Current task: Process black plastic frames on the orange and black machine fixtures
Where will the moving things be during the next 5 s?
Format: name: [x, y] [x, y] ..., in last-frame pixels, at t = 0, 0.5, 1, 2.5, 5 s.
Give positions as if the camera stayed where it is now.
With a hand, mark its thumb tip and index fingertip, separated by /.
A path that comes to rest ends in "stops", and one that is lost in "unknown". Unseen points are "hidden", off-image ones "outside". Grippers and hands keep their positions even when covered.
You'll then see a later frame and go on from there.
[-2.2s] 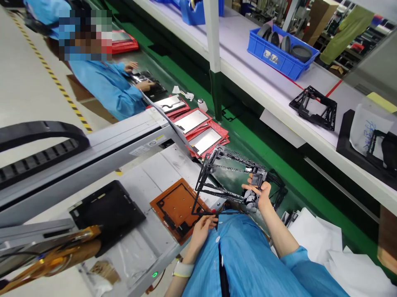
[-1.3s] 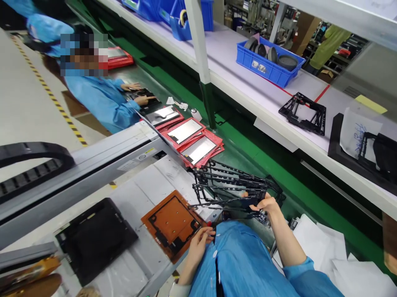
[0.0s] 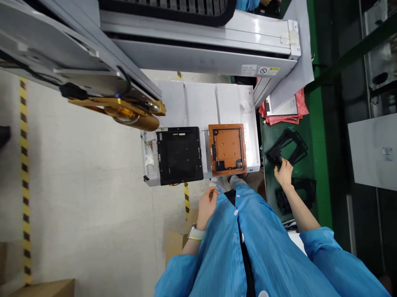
black fixture lid: [180, 155] [180, 155] [167, 149] [131, 160] hidden
black plastic frame: hidden hidden hidden [71, 229] [329, 158]
left hand: [216, 190]/[218, 188] [202, 159]/[201, 158] [173, 155]/[172, 155] [116, 157]/[125, 159] unknown
right hand: [277, 167]/[281, 158] [237, 187]/[236, 181] [192, 178]/[191, 171] [190, 234]/[172, 231] [257, 174]/[256, 171]

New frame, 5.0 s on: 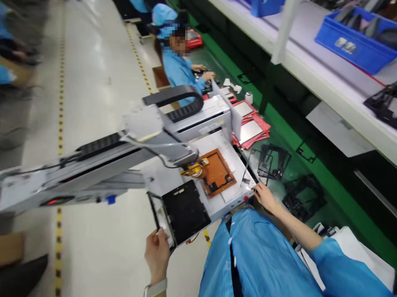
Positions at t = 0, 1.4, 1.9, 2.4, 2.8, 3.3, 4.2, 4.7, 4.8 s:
white foam sheet: hidden [341, 264] [341, 264] [327, 253] [333, 258] [372, 296] outside stops
white foam sheet: hidden hidden hidden hidden hidden [332, 266] [326, 260] [336, 265] [339, 269]
right hand: [253, 193]/[251, 190] [228, 236]/[225, 225] [293, 258]/[292, 249] [334, 270]/[336, 273] [341, 279]/[340, 275] outside [328, 270]/[330, 270] [341, 273]/[339, 271] [344, 275]/[341, 272]

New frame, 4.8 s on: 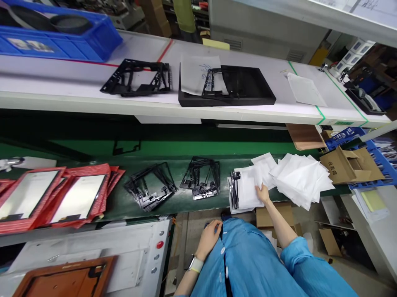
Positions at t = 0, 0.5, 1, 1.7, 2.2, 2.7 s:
white foam sheet: [250, 186] [236, 196] [255, 178] [245, 180] stops
black plastic frame: hidden [229, 199] [178, 214] [159, 227] outside outside
left hand: [222, 224]/[223, 226] [214, 199]/[218, 201] [152, 218]/[161, 222] [121, 261]/[135, 251] outside unknown
right hand: [255, 185]/[256, 184] [250, 189]/[251, 198] [259, 178]/[261, 181] [193, 199]/[185, 198] [182, 236]/[156, 250] [156, 262]/[122, 286]

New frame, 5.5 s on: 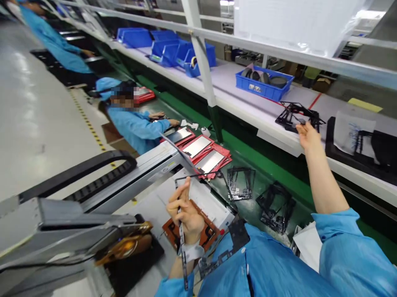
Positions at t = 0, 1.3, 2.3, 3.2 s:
orange fixture lid: [191, 229] [191, 229] [148, 256] hidden
black plastic frame: [210, 227] [241, 179] [236, 182] [236, 182]
black plastic frame: [299, 115] [285, 110] stops
black plastic frame: [188, 221] [188, 221] [177, 229] [99, 224]
left hand: [177, 213]/[189, 201] [208, 211]/[208, 212] [164, 246]/[172, 248] unknown
right hand: [307, 117]/[307, 123] [252, 193]/[252, 190] [212, 228]/[213, 229] [212, 241]/[200, 241]

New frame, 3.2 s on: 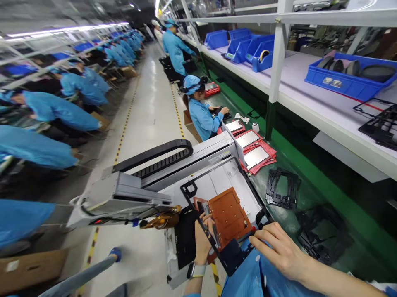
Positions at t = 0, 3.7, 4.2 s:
orange fixture lid: hidden [217, 213] [210, 219]
black plastic frame: [283, 189] [283, 185] [228, 212]
right hand: [263, 248]/[250, 241] [282, 205]/[280, 204] [255, 226]/[251, 226]

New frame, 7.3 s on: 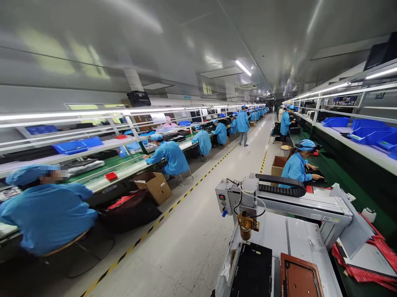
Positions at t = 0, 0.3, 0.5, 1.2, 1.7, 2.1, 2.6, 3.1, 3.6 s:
black fixture lid: [253, 271] [253, 271] [253, 271] [253, 271] [252, 277] [228, 271] [225, 273] [227, 265] [230, 272]
black plastic frame: hidden hidden hidden hidden hidden [252, 288] [251, 283] [248, 252] [291, 269]

